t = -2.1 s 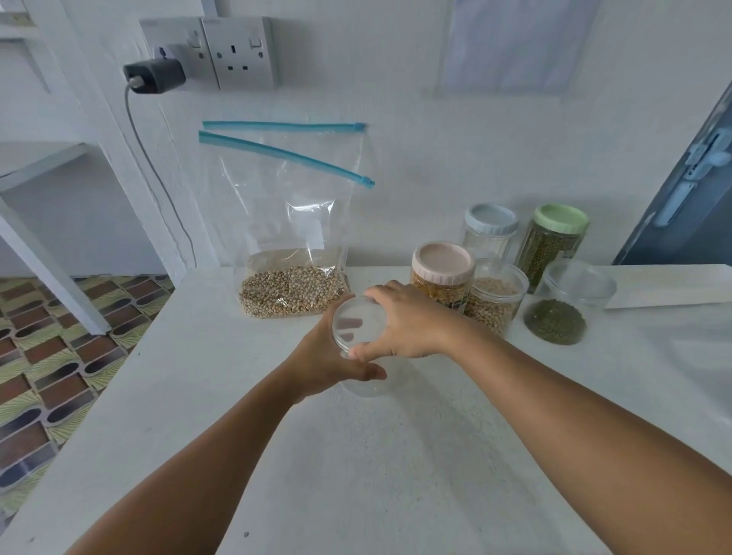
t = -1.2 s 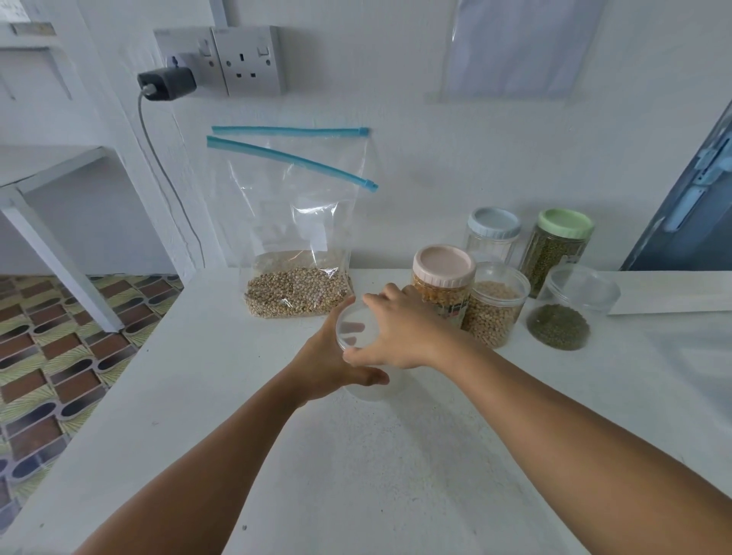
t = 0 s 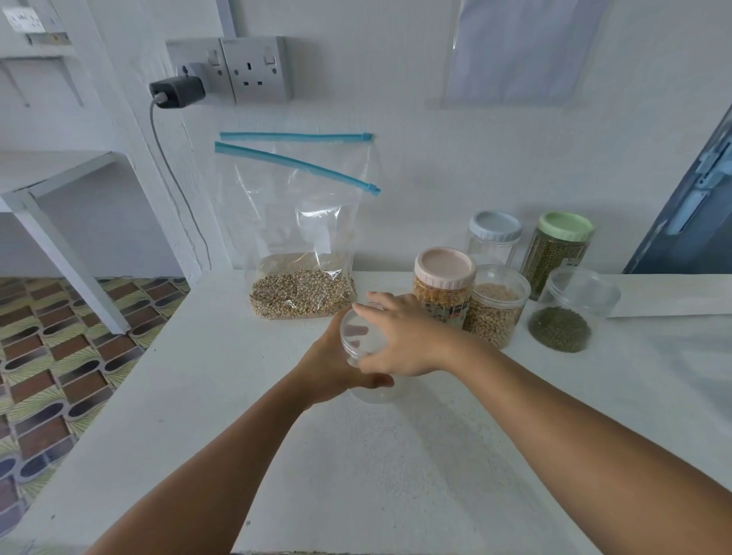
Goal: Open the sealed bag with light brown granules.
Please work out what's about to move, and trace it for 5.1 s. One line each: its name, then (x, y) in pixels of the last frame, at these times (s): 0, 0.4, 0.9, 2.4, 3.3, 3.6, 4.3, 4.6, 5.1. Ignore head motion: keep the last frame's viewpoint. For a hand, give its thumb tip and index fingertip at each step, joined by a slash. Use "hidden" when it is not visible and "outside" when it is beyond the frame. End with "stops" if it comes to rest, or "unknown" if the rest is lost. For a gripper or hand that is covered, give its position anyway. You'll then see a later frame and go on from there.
clear round jar lid: (372, 330) (372, 329) (368, 319) (445, 388) stops
transparent plastic jar: (373, 359) (373, 360) (372, 360) (378, 353) (379, 351) (378, 351) (379, 345) (375, 341) (375, 341)
pink-lidded jar of corn kernels: (443, 288) (443, 288) (443, 288) (443, 288) (429, 264) (430, 256) stops
left hand: (396, 385)/(369, 305) (393, 383)/(368, 307) (396, 383)/(371, 307) (399, 384)/(370, 315) (399, 378)/(369, 311) (397, 378)/(368, 311) (390, 377)/(373, 309) (360, 374)/(347, 285) (354, 183)/(354, 155)
right hand: (358, 364)/(356, 301) (364, 364)/(360, 294) (352, 357)/(348, 285) (446, 340)/(479, 281) (430, 275)/(434, 237) (437, 266)/(434, 234) (380, 360)/(393, 296) (389, 302)/(397, 270) (371, 195)/(375, 183)

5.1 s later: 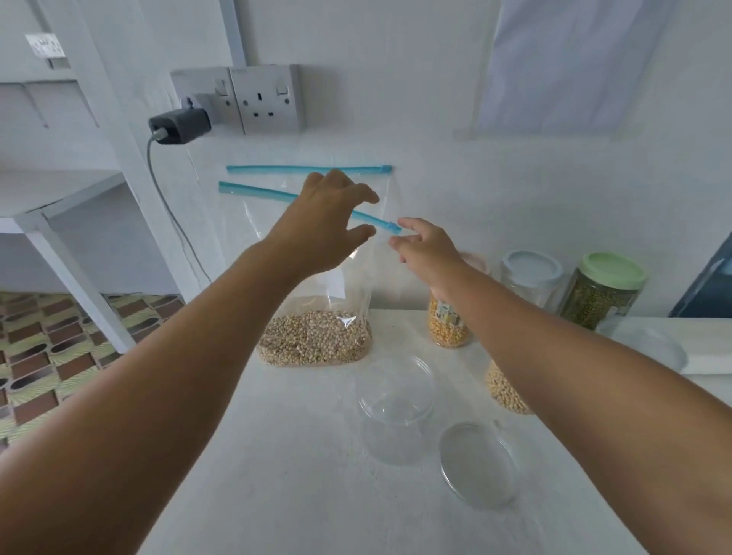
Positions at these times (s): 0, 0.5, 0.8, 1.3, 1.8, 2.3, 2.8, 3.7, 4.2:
zip bag of light brown granules: (313, 284) (313, 280) (316, 283) (326, 290) (328, 295) (317, 286) (292, 290) (273, 349) (278, 358)
left hand: (374, 227)/(374, 194) (392, 220)/(392, 212) (374, 223)/(374, 217) (326, 220)/(325, 211) (298, 223)/(294, 215) (325, 218)/(331, 264) (279, 213)/(288, 229) (294, 231)/(297, 261) (298, 242)/(272, 235)
right hand: (392, 235)/(396, 220) (392, 232)/(412, 215) (400, 240)/(405, 231) (420, 254)/(420, 251) (417, 264)/(411, 269) (368, 239)/(367, 247) (302, 261)/(313, 256) (292, 222)/(307, 236) (330, 267)/(309, 267)

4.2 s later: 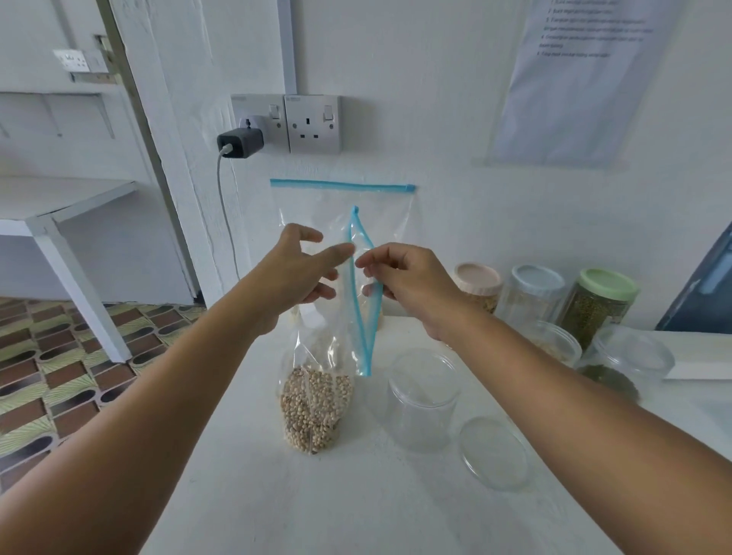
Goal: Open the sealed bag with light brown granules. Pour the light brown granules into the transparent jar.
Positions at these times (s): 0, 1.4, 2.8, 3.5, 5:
zip bag of light brown granules: (327, 347) (343, 351) (346, 357) (388, 403) (399, 420)
left hand: (353, 244)/(324, 239) (323, 286)/(310, 275) (253, 354)/(262, 342) (276, 365)/(290, 354) (274, 356)/(290, 348)
right hand: (376, 268)/(360, 266) (364, 271)/(366, 279) (407, 286)/(374, 277) (480, 334)/(454, 324) (512, 363)/(485, 349)

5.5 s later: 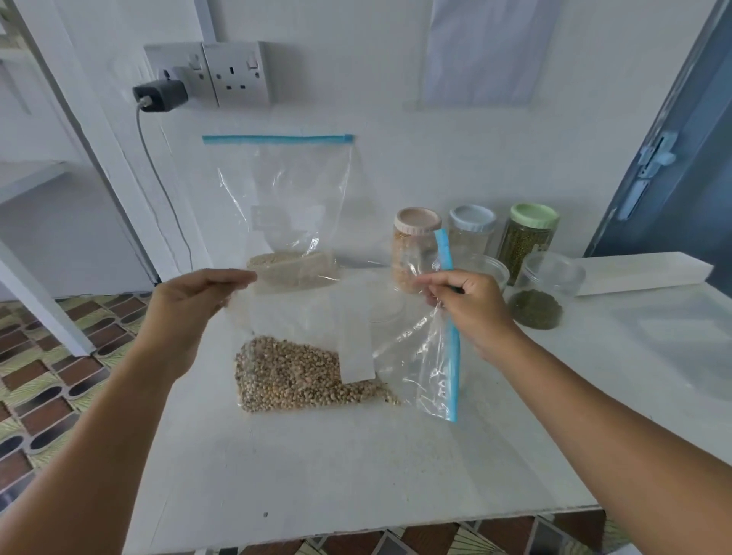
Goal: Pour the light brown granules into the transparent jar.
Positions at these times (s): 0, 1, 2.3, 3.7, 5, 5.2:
zip bag of light brown granules: (343, 340) (337, 339) (331, 342) (249, 269) (284, 228) (283, 215)
left hand: (231, 289)/(245, 279) (224, 308)/(237, 300) (247, 352)/(256, 338) (173, 252)/(171, 238) (198, 187)/(190, 170) (187, 166)/(183, 150)
right hand: (433, 285)/(417, 277) (431, 285)/(409, 280) (408, 298)/(397, 288) (319, 220)/(305, 208) (370, 200)/(358, 186) (375, 198)/(364, 183)

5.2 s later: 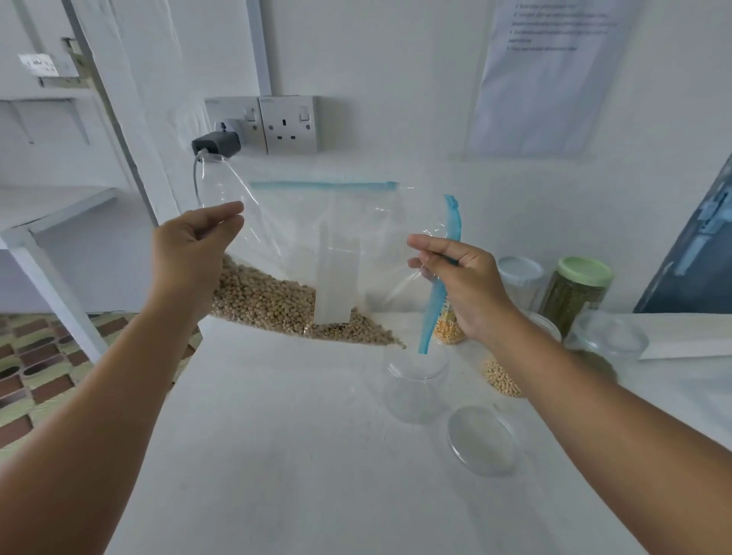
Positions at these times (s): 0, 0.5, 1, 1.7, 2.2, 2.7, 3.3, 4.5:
zip bag of light brown granules: (328, 270) (331, 281) (332, 272) (337, 268) (336, 268) (335, 271) (329, 261) (324, 255)
left hand: (238, 219)/(236, 204) (272, 236)/(256, 207) (263, 220)/(249, 192) (272, 205)/(263, 179) (276, 207)/(260, 180) (274, 217)/(260, 183) (264, 198)/(250, 168) (262, 191)/(246, 154)
right hand: (424, 255)/(413, 240) (415, 274)/(412, 254) (409, 271)/(413, 246) (414, 271)/(416, 250) (412, 273)/(415, 252) (413, 273)/(415, 252) (407, 265)/(411, 245) (405, 261)/(408, 241)

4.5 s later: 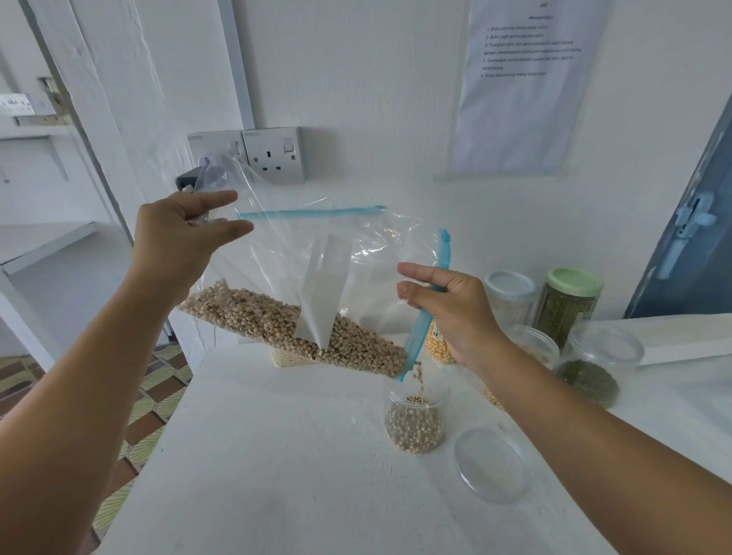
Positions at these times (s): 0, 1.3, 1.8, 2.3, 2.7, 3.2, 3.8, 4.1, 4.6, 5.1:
left hand: (250, 226)/(232, 189) (251, 217)/(236, 181) (251, 213)/(234, 179) (256, 213)/(239, 181) (255, 213)/(237, 180) (260, 211)/(246, 178) (257, 204)/(241, 171) (253, 200)/(236, 167) (254, 203)/(239, 170) (255, 198)/(239, 164)

